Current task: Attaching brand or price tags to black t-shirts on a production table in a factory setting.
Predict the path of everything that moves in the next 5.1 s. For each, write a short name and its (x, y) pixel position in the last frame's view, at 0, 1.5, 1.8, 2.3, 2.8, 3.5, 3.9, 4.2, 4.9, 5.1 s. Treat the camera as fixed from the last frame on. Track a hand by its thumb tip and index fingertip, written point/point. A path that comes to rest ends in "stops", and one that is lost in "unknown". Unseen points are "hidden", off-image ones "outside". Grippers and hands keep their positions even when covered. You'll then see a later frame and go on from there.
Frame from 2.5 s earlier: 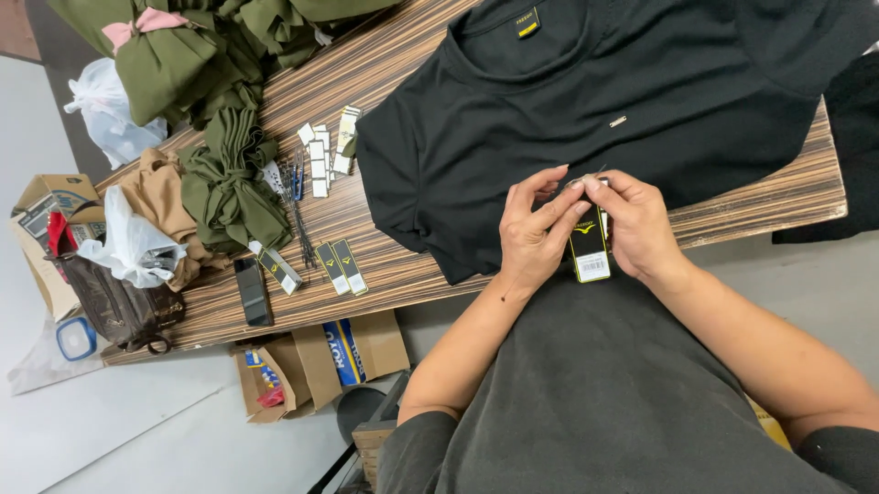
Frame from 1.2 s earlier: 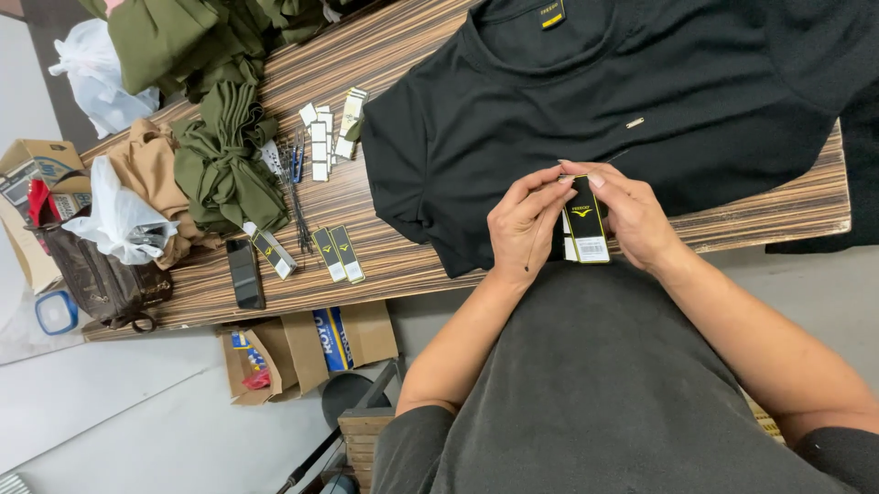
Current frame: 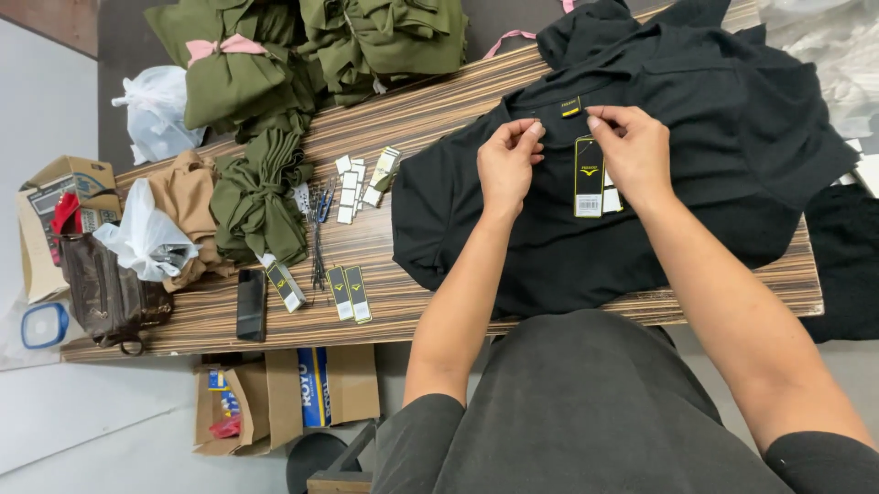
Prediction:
left hand: (538, 126)/(535, 123) (551, 121)/(557, 130) (556, 121)/(559, 136) (562, 118)/(557, 128) (556, 131)/(549, 108) (564, 100)/(565, 99) (572, 104)/(574, 101) (576, 105)/(573, 102) (580, 101)/(576, 108) (588, 97)/(584, 102)
right hand: (594, 118)/(591, 110) (573, 96)/(575, 119) (571, 97)/(596, 126) (570, 100)/(596, 127) (565, 111)/(578, 122) (564, 115)/(577, 126) (568, 121)/(576, 131) (571, 123)/(576, 131) (572, 119)/(577, 130) (600, 114)/(577, 119)

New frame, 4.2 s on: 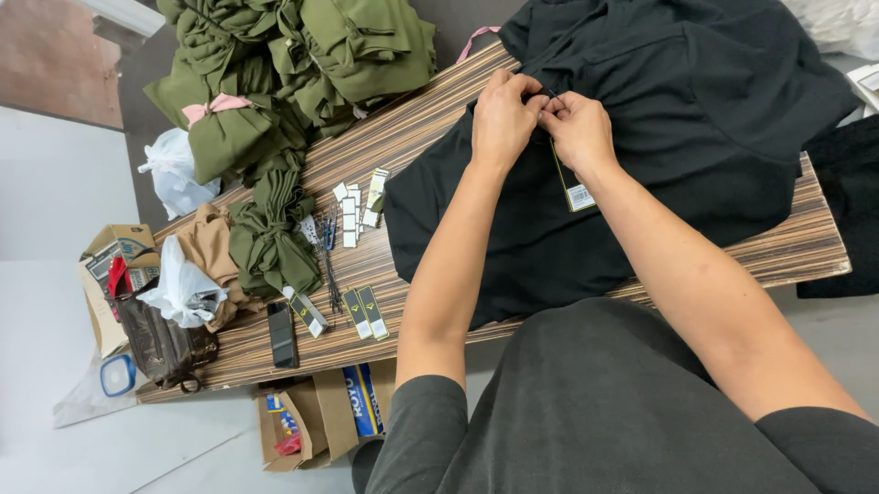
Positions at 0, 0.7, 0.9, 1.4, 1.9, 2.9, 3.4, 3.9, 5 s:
black t-shirt: (604, 185) (604, 185) (604, 185) (604, 185) (604, 185) (604, 185) (604, 185) (604, 185) (636, 209)
left hand: (540, 97)/(537, 94) (542, 93)/(540, 100) (546, 89)/(543, 95) (554, 85)/(539, 63) (555, 88)/(546, 69) (550, 98)/(549, 81) (551, 105)/(543, 85) (445, 260)/(432, 256) (413, 369)/(411, 367)
right hand: (539, 115)/(544, 123) (538, 112)/(546, 121) (564, 103)/(543, 111) (558, 105)/(544, 121) (557, 107)/(544, 124) (556, 110)/(557, 135) (553, 116)/(551, 107) (735, 211)/(795, 188) outside

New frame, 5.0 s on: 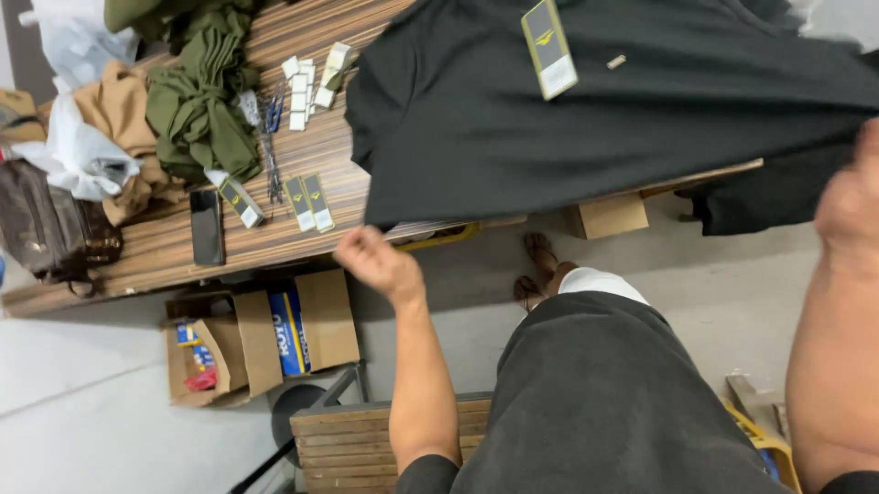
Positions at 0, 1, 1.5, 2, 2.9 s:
black t-shirt: (591, 117) outside outside (816, 144) (816, 144)
black t-shirt: hidden (640, 12) (640, 12) (640, 12) (603, 39)
left hand: (365, 232)/(362, 232) (781, 214)/(774, 203) outside (782, 270)/(758, 271) (514, 154)/(492, 168)

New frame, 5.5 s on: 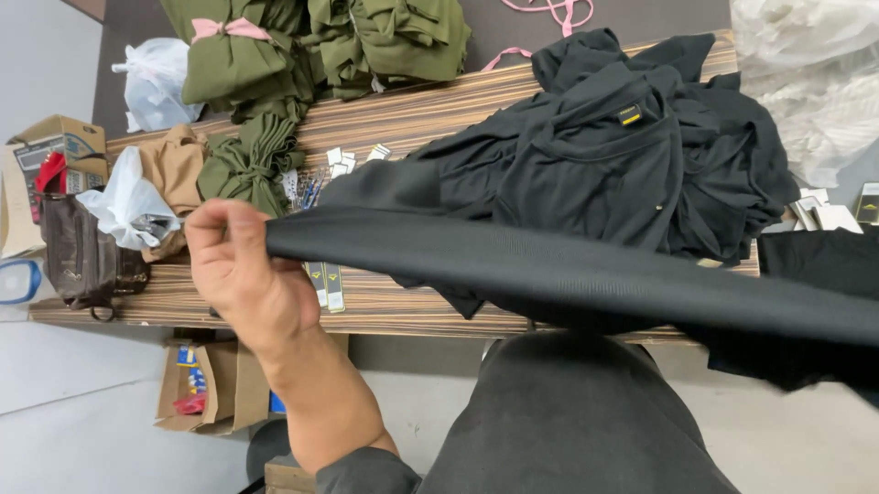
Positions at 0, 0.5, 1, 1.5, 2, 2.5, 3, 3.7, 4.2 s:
black t-shirt: (563, 268) (586, 258) (560, 122) (588, 218) stops
white label tag with black stripes: hidden hidden hidden hidden hidden (321, 198) (330, 186) (377, 237) (386, 287)
left hand: (230, 208)/(223, 213) (256, 140)/(218, 120) (200, 211)/(172, 199) (413, 281)/(403, 273) (485, 240)/(452, 212) (369, 281)/(362, 258) (349, 204)/(329, 204) (382, 263)/(377, 259) (350, 291)/(328, 295)

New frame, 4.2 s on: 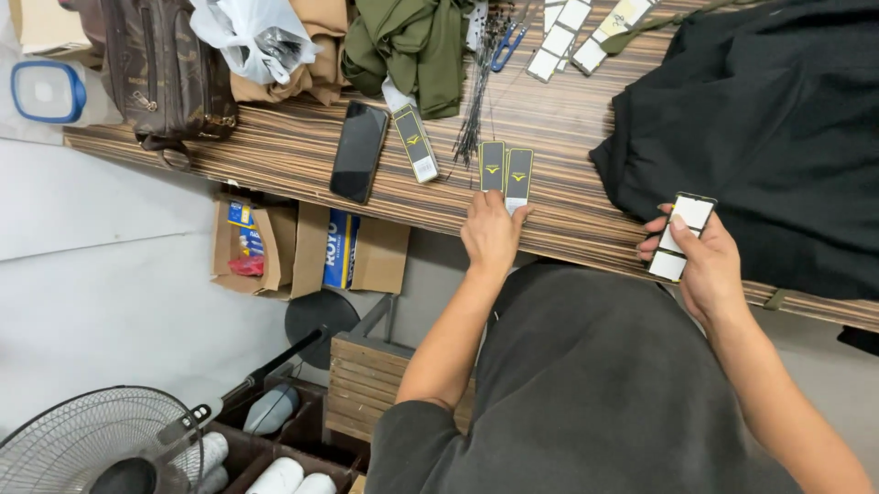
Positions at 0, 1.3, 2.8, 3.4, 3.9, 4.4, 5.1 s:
black and yellow hang tag: (492, 170) (672, 228) (812, 262) outside outside outside outside
thin black string fastener: hidden hidden (749, 214) outside outside outside outside
left hand: (530, 207)/(497, 206) (591, 208)/(576, 224) (740, 184)/(729, 178) outside outside outside outside
right hand: (675, 218)/(668, 210) (664, 212)/(673, 182) (766, 237)/(769, 225) outside outside outside outside

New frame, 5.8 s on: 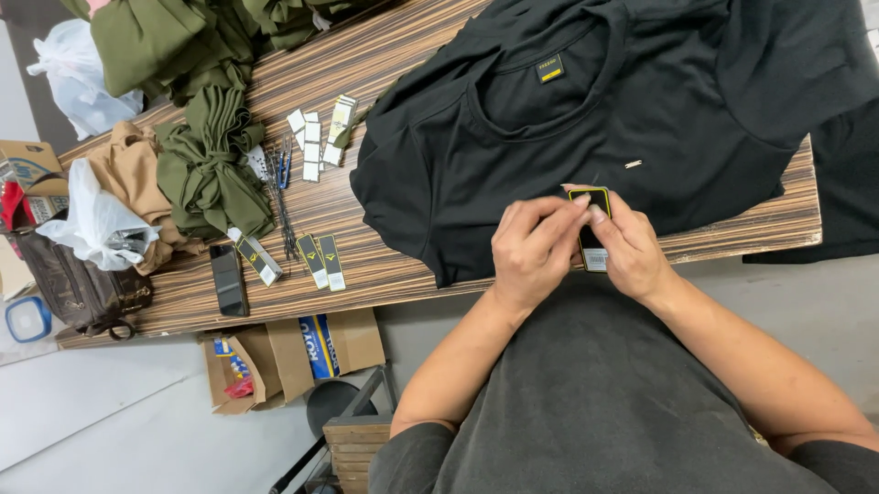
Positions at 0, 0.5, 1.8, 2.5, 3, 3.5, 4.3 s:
black and yellow hang tag: (593, 228) (585, 198) (564, 161) (575, 142) (578, 154) (583, 146) (584, 148)
thin black string fastener: (586, 196) (580, 152) (539, 125) (553, 109) (552, 112) (555, 111) (548, 114)
left hand: (584, 213)/(583, 203) (575, 180)/(576, 166) (511, 137)/(506, 132) (528, 121)/(531, 120) (529, 121)/(531, 121) (529, 119)/(532, 119) (521, 124)/(529, 126)
right hand: (599, 212)/(578, 215) (588, 175)/(568, 178) (572, 105)/(571, 105) (584, 84)/(583, 86) (579, 88)/(580, 90) (570, 68)/(578, 63) (547, 57)/(556, 86)

